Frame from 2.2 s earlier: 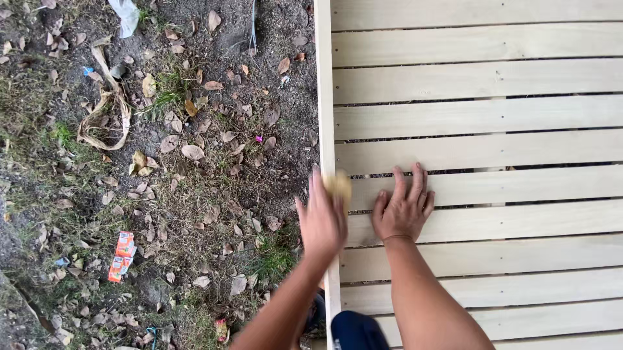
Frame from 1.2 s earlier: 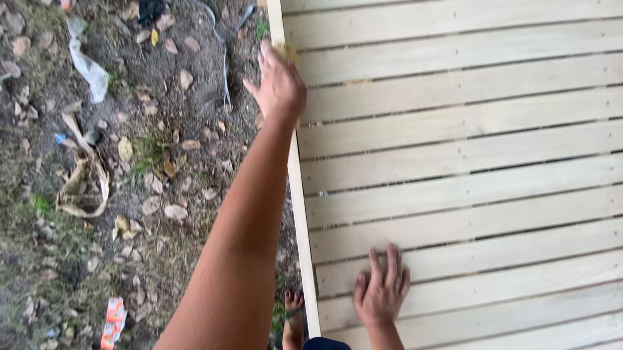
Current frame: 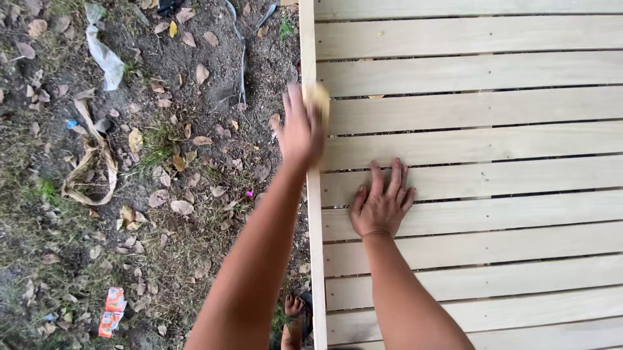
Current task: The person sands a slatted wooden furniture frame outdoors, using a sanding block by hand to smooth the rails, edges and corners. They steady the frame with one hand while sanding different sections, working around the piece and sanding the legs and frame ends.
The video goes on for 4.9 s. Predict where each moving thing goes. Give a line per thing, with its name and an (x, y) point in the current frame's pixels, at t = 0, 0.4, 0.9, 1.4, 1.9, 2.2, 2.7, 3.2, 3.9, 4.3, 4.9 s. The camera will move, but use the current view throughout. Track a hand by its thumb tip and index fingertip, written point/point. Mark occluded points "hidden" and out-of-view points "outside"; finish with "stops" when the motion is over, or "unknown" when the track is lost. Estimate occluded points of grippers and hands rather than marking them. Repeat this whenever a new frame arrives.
tan-backed sandpaper sheet: (317, 105) (323, 222) (320, 101) (320, 156) (321, 199) (313, 108) (302, 36) (307, 129) (319, 185) (315, 42) (318, 149)
left hand: (315, 104)/(292, 82) (320, 214)/(303, 190) (316, 98)/(288, 79) (318, 156)/(294, 134) (327, 206)/(298, 179) (317, 115)/(289, 90) (307, 46)/(280, 25) (305, 128)/(287, 111) (315, 181)/(297, 163) (314, 38)/(293, 20) (318, 152)/(296, 131)
right hand: (364, 188)/(375, 162) (366, 186)/(378, 159) (367, 186)/(377, 161) (365, 190)/(377, 163) (364, 191)/(377, 165) (360, 197)/(372, 170) (354, 220)/(366, 193) (358, 232)/(370, 207) (364, 112)/(376, 84) (362, 115)/(374, 87) (360, 119)/(373, 89)

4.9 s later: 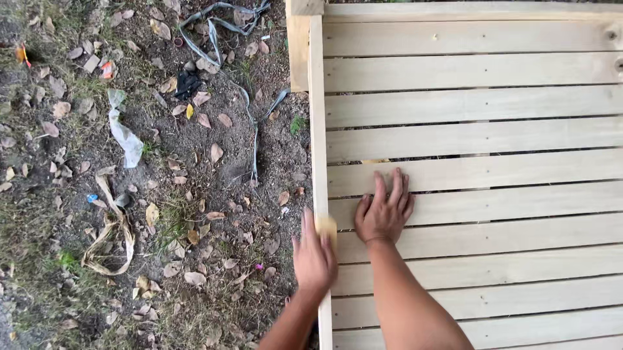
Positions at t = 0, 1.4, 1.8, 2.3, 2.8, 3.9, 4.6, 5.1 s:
tan-backed sandpaper sheet: (326, 229) (324, 215) (318, 81) (321, 210) (319, 52) (312, 114) (324, 84) (326, 128)
left hand: (326, 233)/(305, 210) (323, 215)/(304, 195) (318, 84)/(294, 75) (319, 213)/(303, 195) (327, 65)/(313, 74) (317, 114)/(282, 110) (327, 94)/(299, 70) (332, 127)/(307, 126)
right hand: (366, 198)/(379, 171) (366, 202)/(379, 176) (365, 205)/(377, 178) (363, 203)/(376, 178) (367, 205)/(379, 179) (363, 228)/(375, 203) (368, 130)/(373, 98) (372, 134)/(377, 104)

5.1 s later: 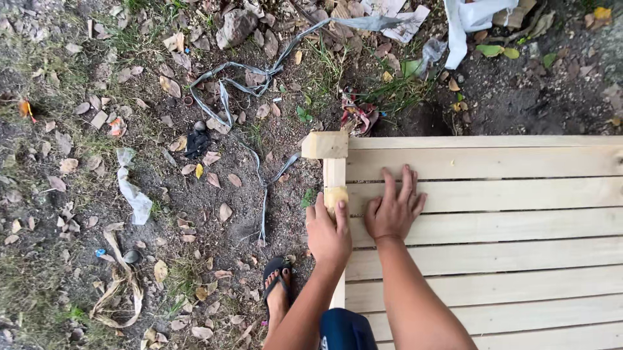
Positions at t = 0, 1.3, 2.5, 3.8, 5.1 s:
tan-backed sandpaper sheet: (336, 199) (338, 157) (329, 134) (335, 120) (310, 118)
left hand: (343, 203)/(317, 193) (333, 153)/(310, 126) (329, 134)/(304, 104) (330, 105)/(316, 87) (310, 99)/(292, 89)
right hand: (380, 199)/(386, 170) (372, 200)/(380, 170) (369, 199)/(377, 169) (367, 200)/(375, 170) (360, 213)/(370, 182)

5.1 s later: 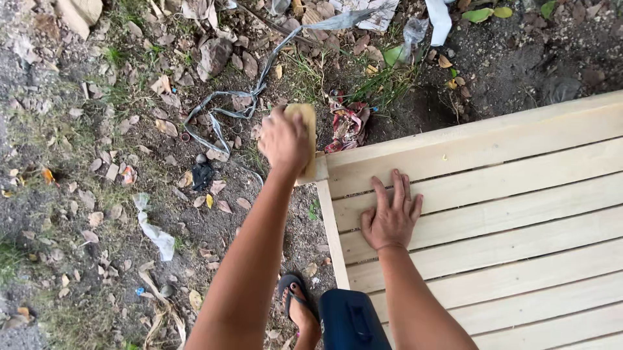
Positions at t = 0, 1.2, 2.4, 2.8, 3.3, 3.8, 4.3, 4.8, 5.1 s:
tan-backed sandpaper sheet: (303, 128) (331, 161) (314, 179) (322, 246) (356, 190) (362, 181) (368, 178) (358, 162) (358, 175)
left hand: (299, 111)/(280, 103) (325, 146)/(312, 131) (308, 171)/(289, 150) (327, 196)/(340, 199) (337, 172)/(359, 179) (338, 172)/(365, 178) (346, 180)/(358, 182) (347, 177)/(354, 178) (350, 180)/(365, 183)
right hand: (372, 213)/(376, 180) (376, 221)/(379, 189) (385, 222)/(392, 193) (333, 224)/(316, 191) (368, 198)/(365, 164) (378, 196)/(375, 161) (384, 191)/(377, 155) (358, 173)/(364, 152) (353, 174)/(356, 149)

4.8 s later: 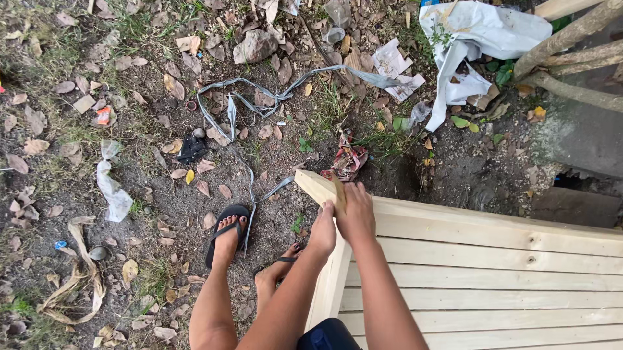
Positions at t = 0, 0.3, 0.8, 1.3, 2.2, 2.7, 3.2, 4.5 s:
tan-backed sandpaper sheet: (340, 192) (339, 205) (341, 197) (331, 184) (321, 195) (336, 202) (339, 212) (360, 205)
left hand: (327, 202)/(327, 203) (327, 205)/(335, 210) (329, 203)/(336, 201) (318, 196)/(337, 198) (302, 201)/(312, 199) (307, 199)/(319, 198) (314, 204)/(308, 198) (318, 207)/(317, 209)
right hand: (337, 202)/(346, 186) (336, 203)/(344, 183) (336, 202)/(347, 183) (330, 200)/(340, 184) (320, 199)/(331, 185) (329, 205)/(341, 188) (331, 210)/(348, 189) (353, 206)/(371, 197)

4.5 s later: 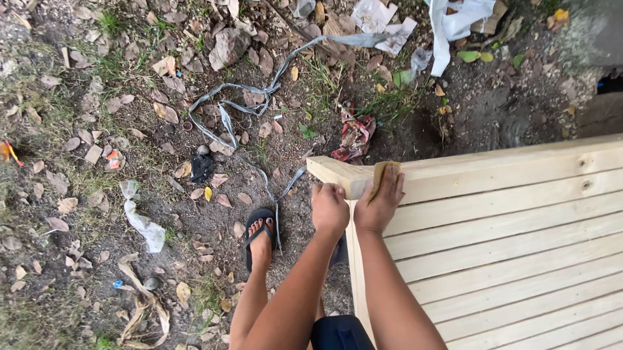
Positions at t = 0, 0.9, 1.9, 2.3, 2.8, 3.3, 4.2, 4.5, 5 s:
tan-backed sandpaper sheet: (381, 176) (357, 189) (316, 216) (312, 217) (298, 203) (277, 212) (296, 259) (288, 265) (300, 279)
left hand: (339, 188)/(338, 191) (337, 150)/(332, 153) (292, 165)/(297, 161) (297, 155)/(304, 151) (296, 150)/(302, 145) (275, 145)/(281, 139) (296, 161)/(297, 153) (292, 160)/(294, 154) (290, 161)/(294, 157)
right hand: (373, 178)/(390, 165) (347, 192)/(373, 179) (307, 220)/(333, 195) (305, 223)/(324, 200) (299, 217)/(327, 196) (279, 227)/(314, 204) (296, 265)/(293, 259) (279, 279)/(294, 259) (296, 288)/(310, 258)

